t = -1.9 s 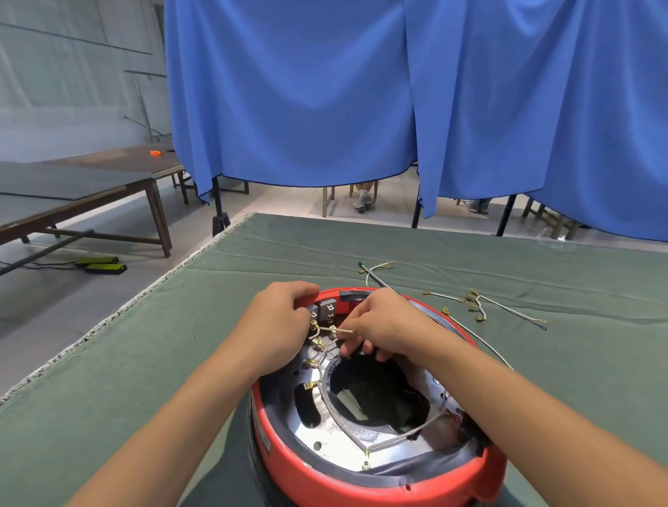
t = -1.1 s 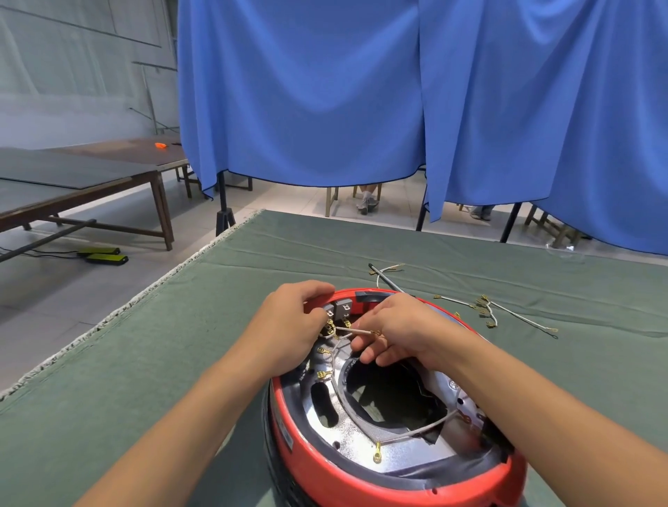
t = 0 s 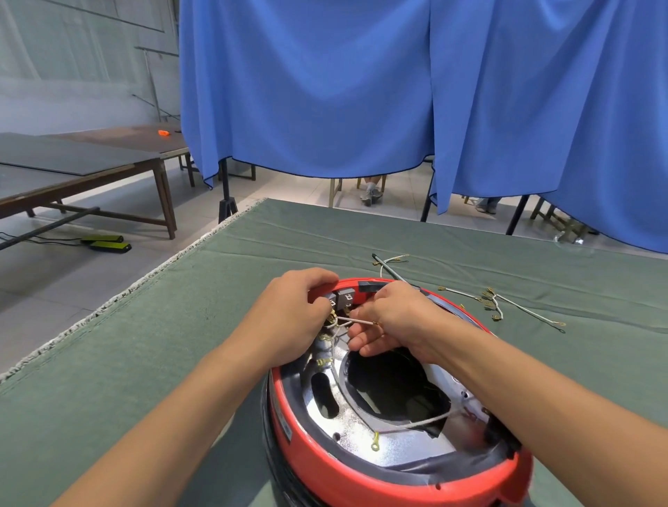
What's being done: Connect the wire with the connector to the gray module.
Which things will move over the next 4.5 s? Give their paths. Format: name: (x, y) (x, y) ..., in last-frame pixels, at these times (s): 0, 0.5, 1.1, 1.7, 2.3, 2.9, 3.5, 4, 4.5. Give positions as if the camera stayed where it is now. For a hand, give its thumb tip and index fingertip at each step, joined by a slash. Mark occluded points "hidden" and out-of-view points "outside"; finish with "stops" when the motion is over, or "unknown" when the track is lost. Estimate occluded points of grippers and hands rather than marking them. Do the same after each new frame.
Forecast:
long white wire with brass connectors: (375, 432) (371, 427) (368, 421) (365, 418) (368, 407) (373, 419) (378, 427) stops
right hand: (350, 315)/(349, 320) (347, 314)/(348, 319) (382, 337)/(402, 361) (329, 326)/(328, 336) (327, 329)/(323, 335) (333, 327)/(325, 340) (335, 326)/(332, 333) (341, 330)/(334, 334) (345, 330)/(336, 333)

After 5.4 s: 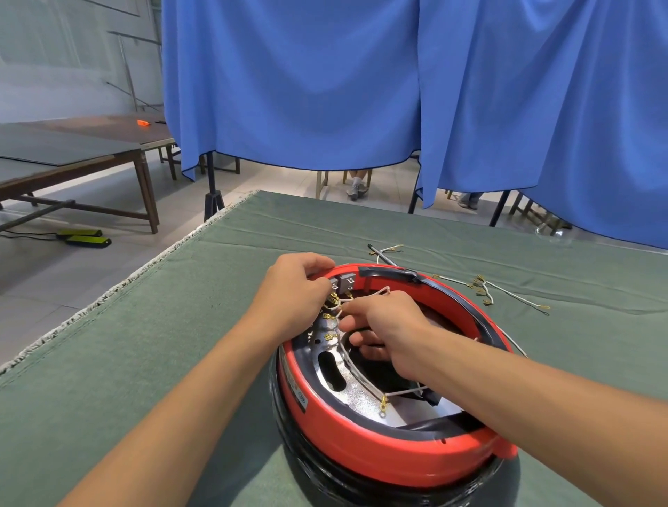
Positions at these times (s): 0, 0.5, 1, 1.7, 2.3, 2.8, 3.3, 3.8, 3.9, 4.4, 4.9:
long white wire with brass connectors: (384, 395) (379, 396) (386, 402) (380, 402) (364, 402) (371, 399) (373, 399) (367, 405) (366, 405) (353, 406) (354, 400)
right hand: (342, 307)/(336, 314) (336, 302)/(336, 310) (347, 308)/(339, 310) (339, 315)/(338, 316) (336, 317)/(334, 314) (327, 318)/(333, 321) (341, 312)/(334, 321) (335, 308)/(335, 315) (336, 310)/(335, 315) (334, 312)/(337, 313) (327, 318)/(330, 329)

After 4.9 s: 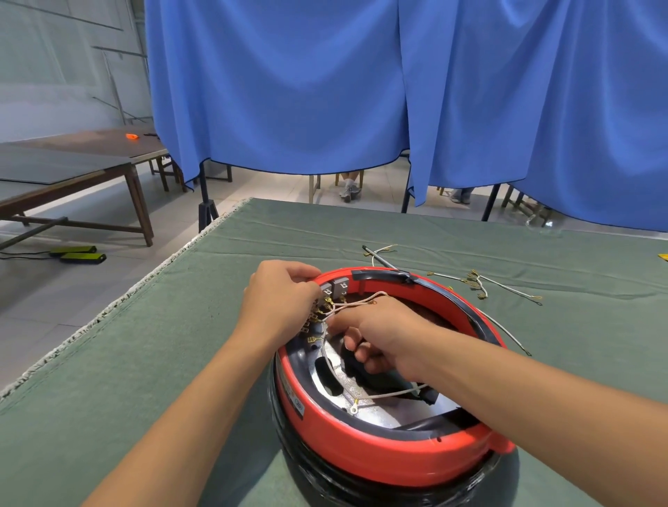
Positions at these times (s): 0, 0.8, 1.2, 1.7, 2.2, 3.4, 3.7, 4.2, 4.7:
long white wire with brass connectors: (356, 399) (370, 398) (368, 398) (356, 399) (342, 404) (338, 402) (340, 407) (340, 404) (345, 406)
left hand: (323, 292)/(330, 278) (319, 293)/(329, 276) (317, 292)/(325, 275) (318, 291)/(327, 275) (320, 292)/(330, 277) (320, 282)/(312, 294) (321, 280)/(314, 291) (322, 283)/(315, 296) (324, 283)/(316, 290)
right hand: (325, 321)/(328, 332) (328, 322)/(324, 323) (336, 319)/(326, 319) (331, 318)/(326, 323) (325, 321)/(321, 326) (321, 327)/(320, 326) (318, 324)/(320, 324) (322, 329)/(330, 342) (313, 331)/(331, 341)

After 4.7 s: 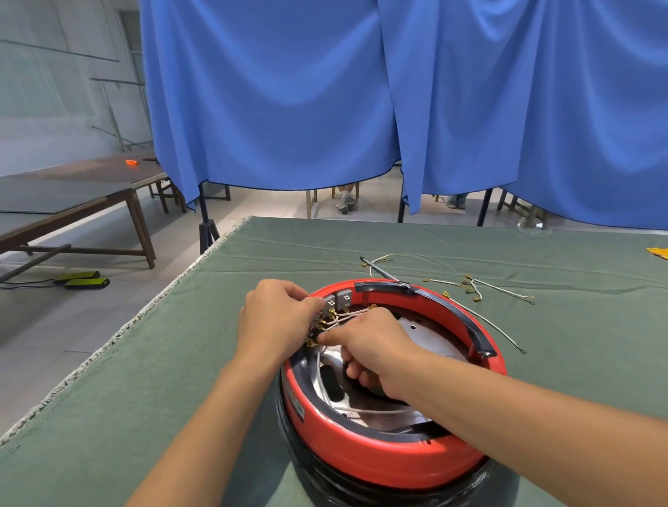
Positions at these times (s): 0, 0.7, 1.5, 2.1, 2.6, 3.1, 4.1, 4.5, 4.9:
right hand: (315, 340)/(333, 349) (313, 331)/(315, 327) (316, 331)/(325, 320) (314, 331)/(325, 322) (311, 328)/(321, 319) (313, 331)/(318, 336) (327, 331)/(316, 321) (323, 327)/(313, 325) (324, 327)/(314, 328)

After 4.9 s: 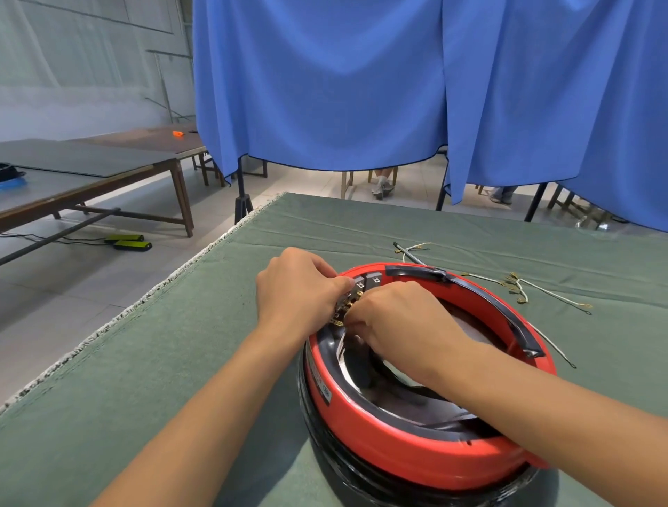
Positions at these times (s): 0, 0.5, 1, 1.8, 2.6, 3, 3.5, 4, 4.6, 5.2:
red round appliance housing: (430, 371) (427, 369) (429, 372) (431, 371) (434, 374) (431, 378) (432, 396) (427, 391) (439, 391) (442, 399)
long white wire with brass connectors: (368, 399) (368, 399) (361, 393) (359, 390) hidden hidden (348, 400) (362, 417) (402, 409) (400, 402)
left hand: (355, 271)/(340, 279) (355, 272)/(341, 279) (355, 278)/(343, 284) (355, 273)/(342, 284) (359, 277)/(344, 284) (364, 279)/(352, 284) (370, 286)/(370, 288) (367, 294)/(368, 279) (388, 297)/(402, 306) (425, 379)/(421, 379)
right hand: (350, 312)/(340, 311) (348, 311)/(338, 311) (353, 305)/(345, 309) (346, 315)/(364, 332) (376, 314)/(381, 341) (393, 310)/(391, 323) (380, 363)/(387, 379) (394, 430)/(406, 430) (389, 398)/(407, 399) (479, 331)/(486, 347)

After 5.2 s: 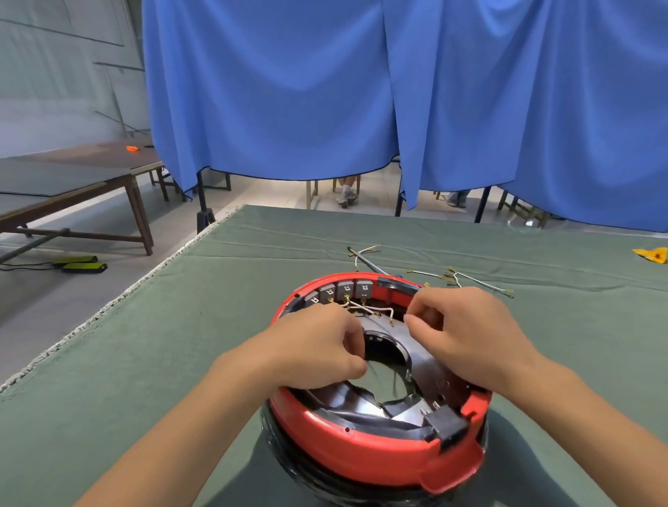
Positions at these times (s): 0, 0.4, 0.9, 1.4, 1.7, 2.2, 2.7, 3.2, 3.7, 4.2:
red round appliance housing: (380, 376) (307, 334) (282, 365) (277, 365) (277, 367) (279, 366) (275, 365) (275, 366) (274, 365) (301, 313)
long white wire with brass connectors: (345, 384) (344, 381) (344, 378) (347, 366) (332, 345) (330, 350) (333, 352) (334, 349) (335, 350) (343, 307)
left hand: (365, 361)/(362, 362) (310, 324)/(294, 331) (317, 322)/(333, 330) (346, 330)/(353, 344) (329, 300)/(331, 314) (332, 305)/(341, 316) (336, 306)/(345, 316) (335, 302)/(343, 314) (337, 304)/(342, 323) (326, 290)/(334, 305)
right hand: (408, 315)/(413, 328) (383, 312)/(402, 319) (331, 286)/(320, 295) (331, 282)/(321, 281) (330, 282)/(319, 282) (328, 281)/(319, 282) (328, 281)/(321, 282) (328, 282)/(320, 284) (330, 283)/(321, 285) (364, 275)/(367, 273)

